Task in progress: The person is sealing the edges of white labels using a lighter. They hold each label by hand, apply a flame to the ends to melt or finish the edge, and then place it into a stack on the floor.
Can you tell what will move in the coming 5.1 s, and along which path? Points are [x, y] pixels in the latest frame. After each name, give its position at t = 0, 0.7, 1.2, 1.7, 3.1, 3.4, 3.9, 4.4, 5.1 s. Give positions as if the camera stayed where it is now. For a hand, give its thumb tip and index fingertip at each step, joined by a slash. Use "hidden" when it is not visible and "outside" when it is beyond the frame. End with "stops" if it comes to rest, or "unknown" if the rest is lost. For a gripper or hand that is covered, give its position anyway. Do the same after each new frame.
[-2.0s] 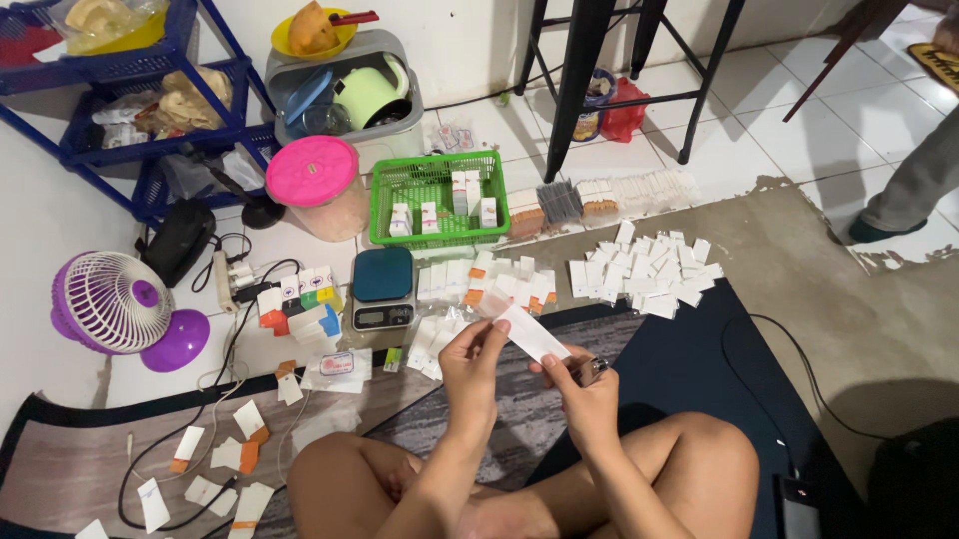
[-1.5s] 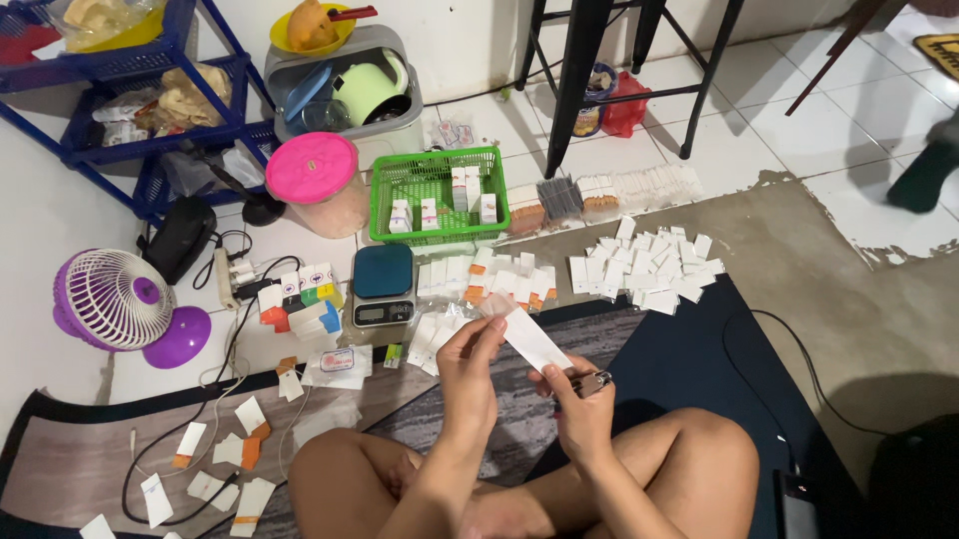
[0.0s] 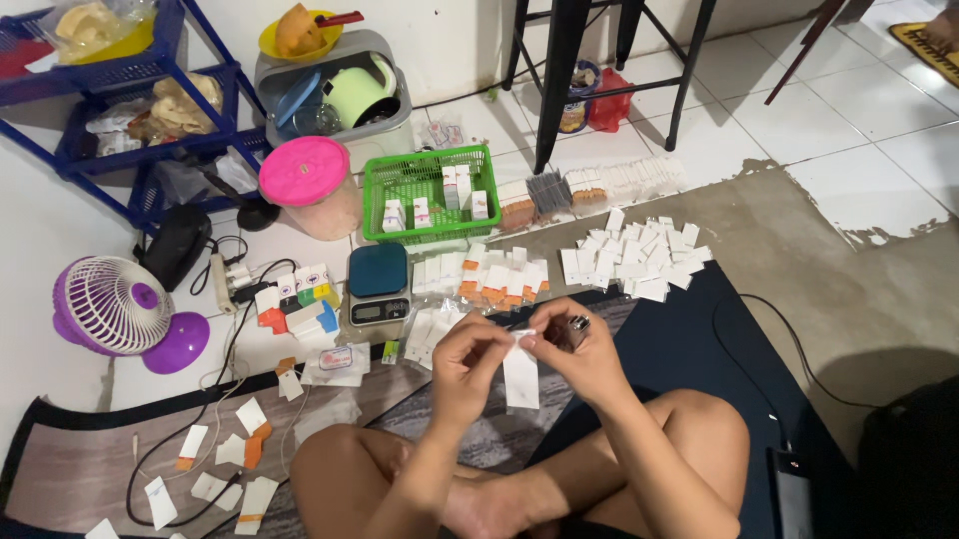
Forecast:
small metal and red hand tool (stapler or lighter): [575, 328] [572, 329] [591, 326] [576, 336] [602, 362] [593, 364] [593, 363] [577, 348] [593, 337]
white label in clear sleeve: [521, 373] [509, 362] [512, 359] [522, 361] [579, 264] stops
white label in clear sleeve: hidden hidden hidden hidden hidden hidden [482, 341] [509, 317] [528, 328]
left hand: [511, 335]/[515, 342] [508, 344]/[509, 345] [516, 351]/[513, 349] [537, 351]/[535, 351] [568, 285]/[541, 273] [499, 361]/[487, 351] [485, 354]/[475, 346] [529, 323]/[520, 318] [505, 313]/[506, 309]
right hand: [522, 342]/[533, 326] [522, 335]/[529, 319] [584, 296]/[564, 324] [602, 306]/[577, 325] [621, 335]/[606, 351] [607, 335]/[595, 352] [605, 338]/[595, 353] [556, 338]/[551, 335] [559, 332]/[561, 332]

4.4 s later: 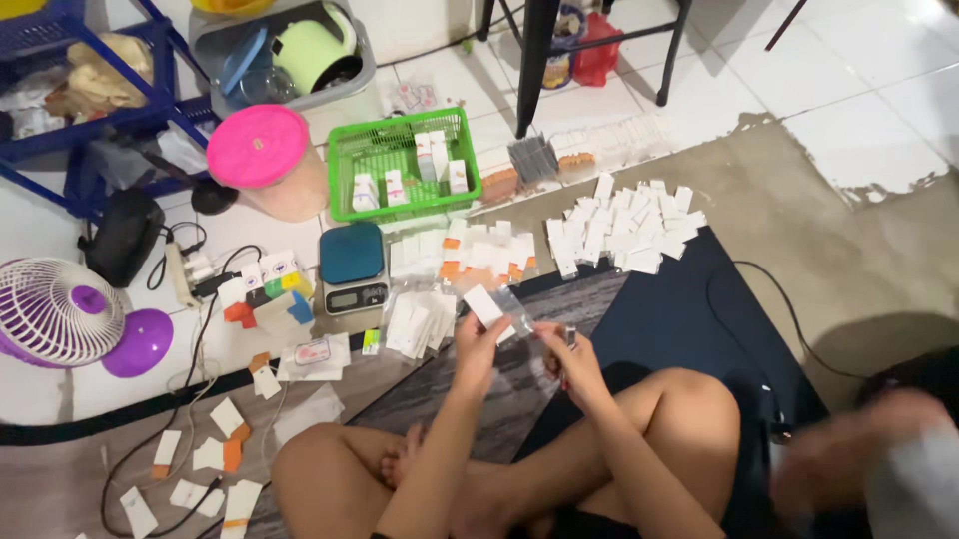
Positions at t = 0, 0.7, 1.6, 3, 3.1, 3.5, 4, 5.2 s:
small metal and red hand tool (stapler or lighter): [566, 343] [584, 338] [596, 333] [576, 352] [573, 354] [577, 358] [570, 376] [577, 354]
white label in clear sleeve: [490, 311] [510, 332] [518, 349] [512, 346] [510, 347] [518, 333] [515, 338] [518, 392]
left hand: [512, 318]/[503, 310] [483, 317]/[484, 311] [494, 345]/[492, 336] [505, 343]/[497, 360] [506, 346]/[501, 357] [486, 318]/[508, 331] [487, 327]/[492, 324] [520, 350]/[517, 352]
right hand: [542, 332]/[537, 329] [546, 333]/[548, 332] [551, 337]/[551, 332] [529, 362]/[525, 356] [524, 362]/[521, 355] [535, 351]/[531, 342] [527, 364]/[519, 359] [526, 355]/[529, 358]

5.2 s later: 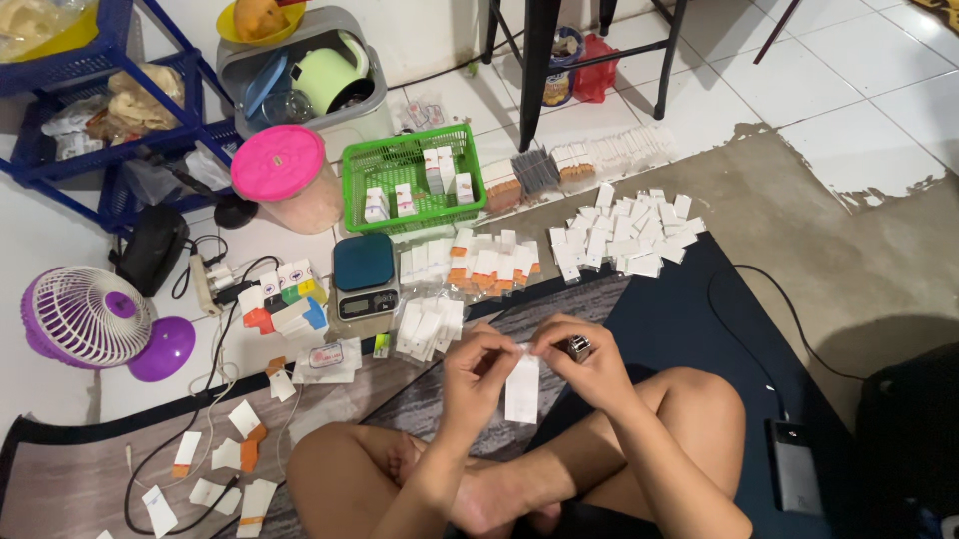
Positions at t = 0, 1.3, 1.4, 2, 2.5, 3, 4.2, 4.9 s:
small metal and red hand tool (stapler or lighter): [577, 349] [567, 339] [564, 337] [581, 347] [578, 343] [575, 404] [607, 369] [601, 365]
white label in clear sleeve: [521, 386] [516, 372] [522, 380] [522, 371] [525, 372] [506, 415] hidden hidden
left hand: [523, 347]/[520, 349] [515, 353]/[517, 356] [523, 357]/[522, 362] [538, 360]/[536, 359] [540, 361]/[542, 360] [502, 415]/[503, 402] [458, 340]/[442, 320] [465, 344]/[452, 340]
right hand: [528, 351]/[532, 354] [531, 336]/[525, 337] [522, 341]/[523, 344] [593, 312]/[581, 337] [597, 296]/[590, 316] [564, 371]/[550, 373] [582, 354]/[579, 350] [576, 348]/[574, 346]

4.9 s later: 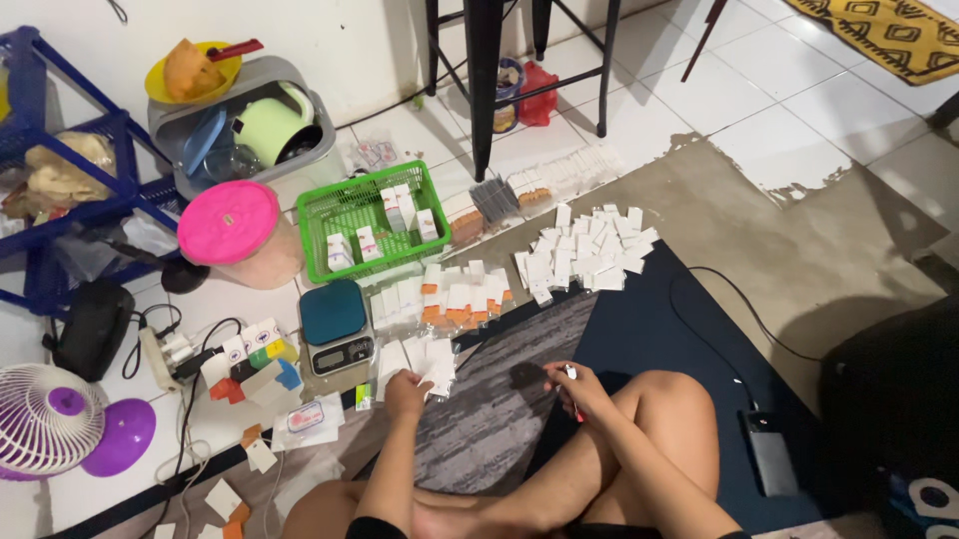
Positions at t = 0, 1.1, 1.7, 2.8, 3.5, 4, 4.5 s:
small metal and red hand tool (stapler or lighter): [571, 383] [533, 419] [548, 429] [575, 486] [550, 437] [534, 446] [539, 446]
white label in clear sleeve: [418, 382] [468, 418] [478, 446] [493, 522] [472, 448] [466, 442] [476, 424]
left hand: [435, 379]/[421, 377] [439, 421]/[440, 410] [449, 454]/[449, 454] [466, 532]/[473, 527] [476, 444]/[468, 448] [487, 435]/[490, 428] [443, 425]/[450, 433]
right hand: [545, 370]/[543, 368] [498, 415]/[501, 419] [509, 427]/[509, 428] [539, 491]/[522, 501] [502, 448]/[510, 405] [491, 448]/[487, 442] [503, 436]/[497, 428]

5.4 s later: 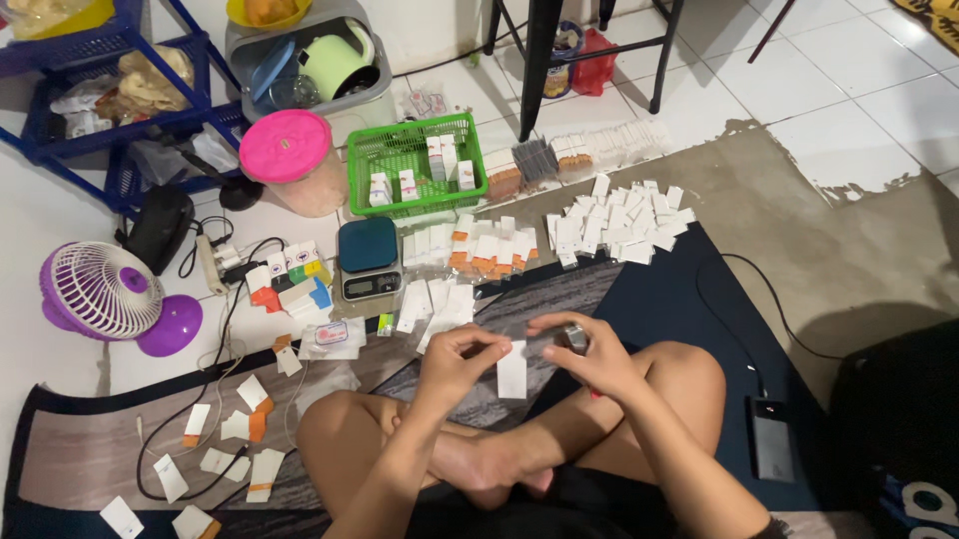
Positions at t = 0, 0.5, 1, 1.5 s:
left hand: [512, 345]/[508, 337] [520, 349]/[516, 339] [512, 341]/[499, 318] [522, 353]/[514, 352]
right hand: [537, 352]/[532, 321] [523, 343]/[524, 337] stops

